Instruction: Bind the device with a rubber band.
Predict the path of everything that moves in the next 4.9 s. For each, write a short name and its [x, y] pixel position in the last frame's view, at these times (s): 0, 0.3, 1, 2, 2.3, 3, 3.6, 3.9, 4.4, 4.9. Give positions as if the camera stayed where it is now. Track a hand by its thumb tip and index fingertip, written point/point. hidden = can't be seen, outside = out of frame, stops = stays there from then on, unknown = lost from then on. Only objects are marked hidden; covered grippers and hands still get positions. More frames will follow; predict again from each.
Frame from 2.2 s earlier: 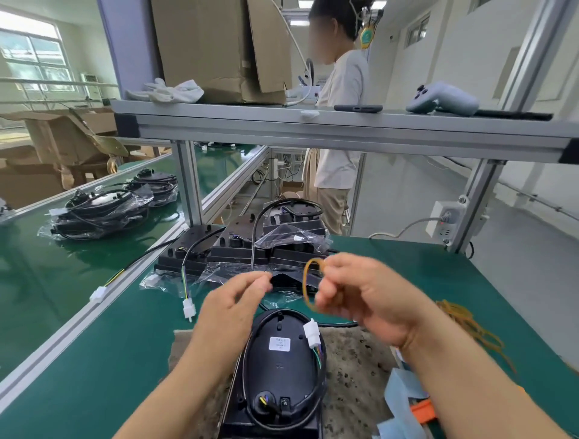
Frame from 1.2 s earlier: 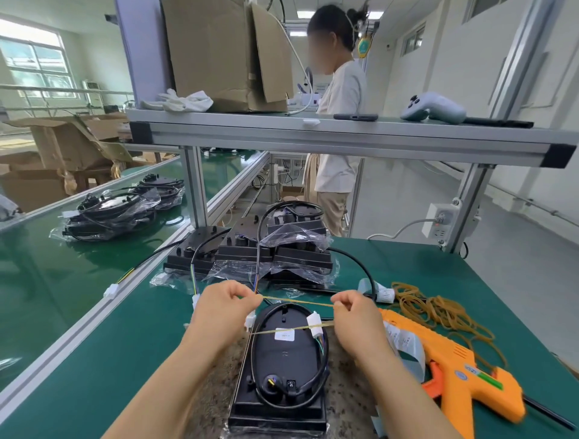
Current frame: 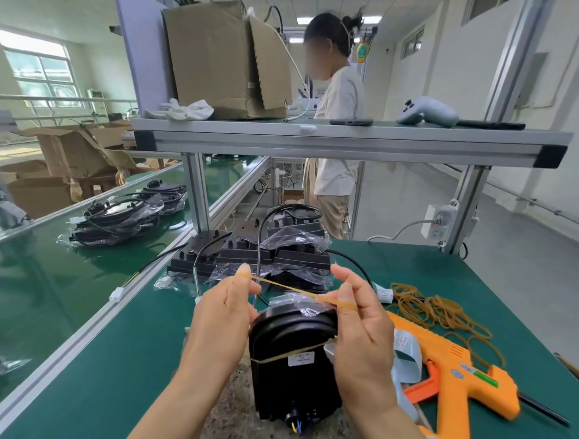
black and red lamp device with coiled cable: [295, 364] [302, 370] [302, 370] [307, 370] [308, 368] [308, 364] [313, 365] [317, 365] [317, 365] [308, 361]
tan rubber band: [297, 326] [302, 345] [300, 356] [309, 354] [310, 352] [309, 347] [345, 322] [341, 320] [347, 329] [337, 325]
left hand: [241, 265]/[266, 282] [275, 305]/[283, 305] [260, 344]/[259, 333] [302, 294]/[304, 305] [329, 338]/[338, 312] [323, 319]/[328, 310] [369, 311]/[355, 257] [344, 349]/[340, 291] [343, 347]/[340, 288] [330, 336]/[336, 267]
right hand: [344, 283]/[327, 266] [348, 298]/[335, 280] [346, 306]/[324, 303] [350, 305]/[325, 295] [348, 302]/[322, 293] [345, 301]/[323, 302] [340, 305]/[319, 298] [351, 328]/[337, 285] [338, 334]/[315, 304] [305, 352]/[308, 283]

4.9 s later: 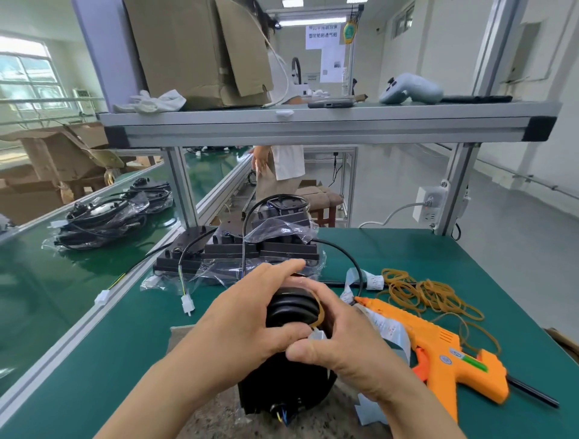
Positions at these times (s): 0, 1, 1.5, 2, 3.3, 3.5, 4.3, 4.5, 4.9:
black and red lamp device with coiled cable: [287, 358] [276, 348] [276, 351] [281, 352] [277, 348] [272, 321] [276, 374] stops
tan rubber band: [317, 319] [286, 328] [300, 328] [307, 335] [280, 284] hidden hidden hidden hidden
left hand: [310, 330]/[313, 258] [277, 321]/[264, 270] [283, 334]/[273, 282] [284, 339]/[271, 285] [272, 372]/[282, 317] [261, 353]/[257, 306] [266, 331]/[260, 365] [264, 328]/[262, 344] [253, 331]/[251, 353]
right hand: [283, 349]/[287, 276] [302, 324]/[286, 285] [318, 303]/[326, 319] [332, 315]/[349, 329] [301, 283]/[271, 301] [319, 272]/[283, 290] [334, 303]/[352, 320] [379, 278]/[391, 295] [403, 290]/[395, 290]

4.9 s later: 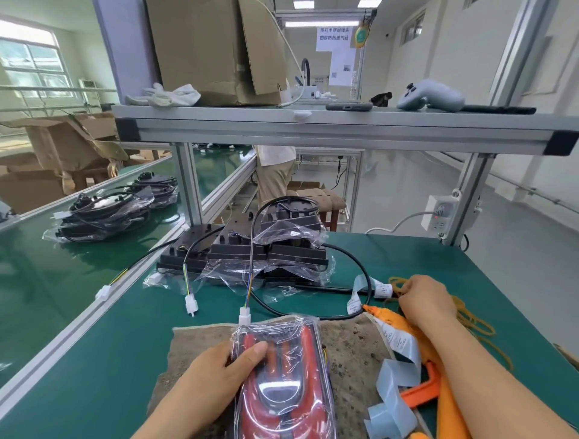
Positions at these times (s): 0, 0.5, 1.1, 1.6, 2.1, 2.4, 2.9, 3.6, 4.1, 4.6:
black and red lamp device with coiled cable: [283, 383] [282, 388] [282, 388] [282, 388] [277, 385] [278, 384] [275, 336] [288, 355] [314, 350] [291, 349]
tan rubber band: hidden [408, 285] [271, 307] [282, 325] [275, 328] [274, 327] [279, 306] [290, 332] [307, 366] [296, 360]
left hand: [262, 338]/[256, 359] [248, 305]/[246, 311] [268, 286]/[277, 281] [247, 318]/[248, 312] [243, 307]/[220, 345] [244, 298]/[236, 338] [235, 287]/[231, 274] [241, 294]/[258, 305] [262, 324]/[279, 313] [251, 327]/[255, 321]
right hand: [413, 300]/[404, 300] [401, 268]/[397, 263] [282, 311]/[279, 291] [325, 291]/[314, 298] [325, 322]/[319, 330] [319, 317]/[315, 332] [330, 269]/[309, 266] [337, 280]/[323, 262] [345, 322]/[333, 298] [320, 331]/[312, 304]

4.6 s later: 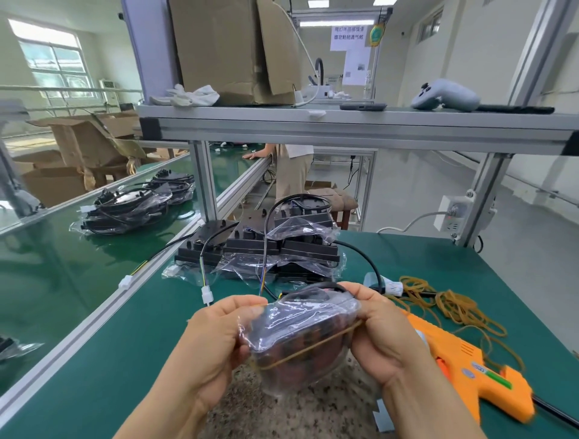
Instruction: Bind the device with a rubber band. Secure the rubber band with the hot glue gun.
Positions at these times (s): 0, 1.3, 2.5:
black and red lamp device with coiled cable: [303, 337] [307, 384] [307, 399]
tan rubber band: [308, 348] [321, 396] [316, 403]
orange hot glue gun: [461, 365] [461, 365] [506, 300]
left hand: [265, 316]/[269, 311] [300, 399]/[305, 392] [288, 386]/[302, 375]
right hand: [331, 322]/[324, 295] [336, 323]/[341, 359] [408, 264]/[388, 228]

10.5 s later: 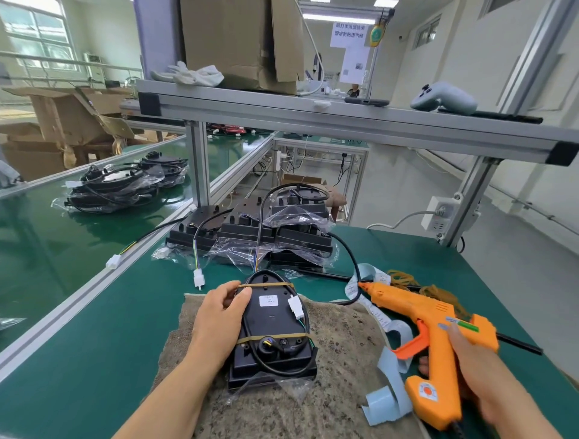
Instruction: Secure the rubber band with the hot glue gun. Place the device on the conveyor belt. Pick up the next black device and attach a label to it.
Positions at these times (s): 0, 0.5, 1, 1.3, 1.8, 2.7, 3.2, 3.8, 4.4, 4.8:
black and red lamp device with coiled cable: [272, 330] [272, 330] [270, 329] [267, 315] [171, 263] [13, 260] [10, 268] stops
tan rubber band: [267, 284] [267, 284] [265, 285] [264, 268] [152, 211] outside outside outside stops
tan rubber band: [273, 337] [273, 337] [273, 337] [272, 337] [174, 277] [30, 261] [25, 261] [16, 260] stops
orange hot glue gun: [436, 320] [440, 332] stops
black lamp device with loose cable: [297, 207] [297, 207] [297, 207] [297, 207] [297, 207] [297, 207] [297, 207] [297, 207] [305, 208] [304, 196]
left hand: [245, 287]/[242, 281] [246, 287]/[244, 281] [249, 301]/[233, 329] [245, 296]/[243, 284] [135, 246]/[139, 238] outside [13, 251]/outside [260, 188]/[255, 181] [272, 201]/[275, 198] [274, 192]/[271, 182]
right hand: [450, 323]/[427, 358] [369, 296]/[371, 314] [300, 288]/[290, 312] [303, 274]/[289, 290] [230, 230]/[216, 229] [229, 303]/[220, 299] [227, 305]/[220, 300] [293, 193]/[290, 183] [320, 197]/[313, 213] [315, 202]/[316, 193]

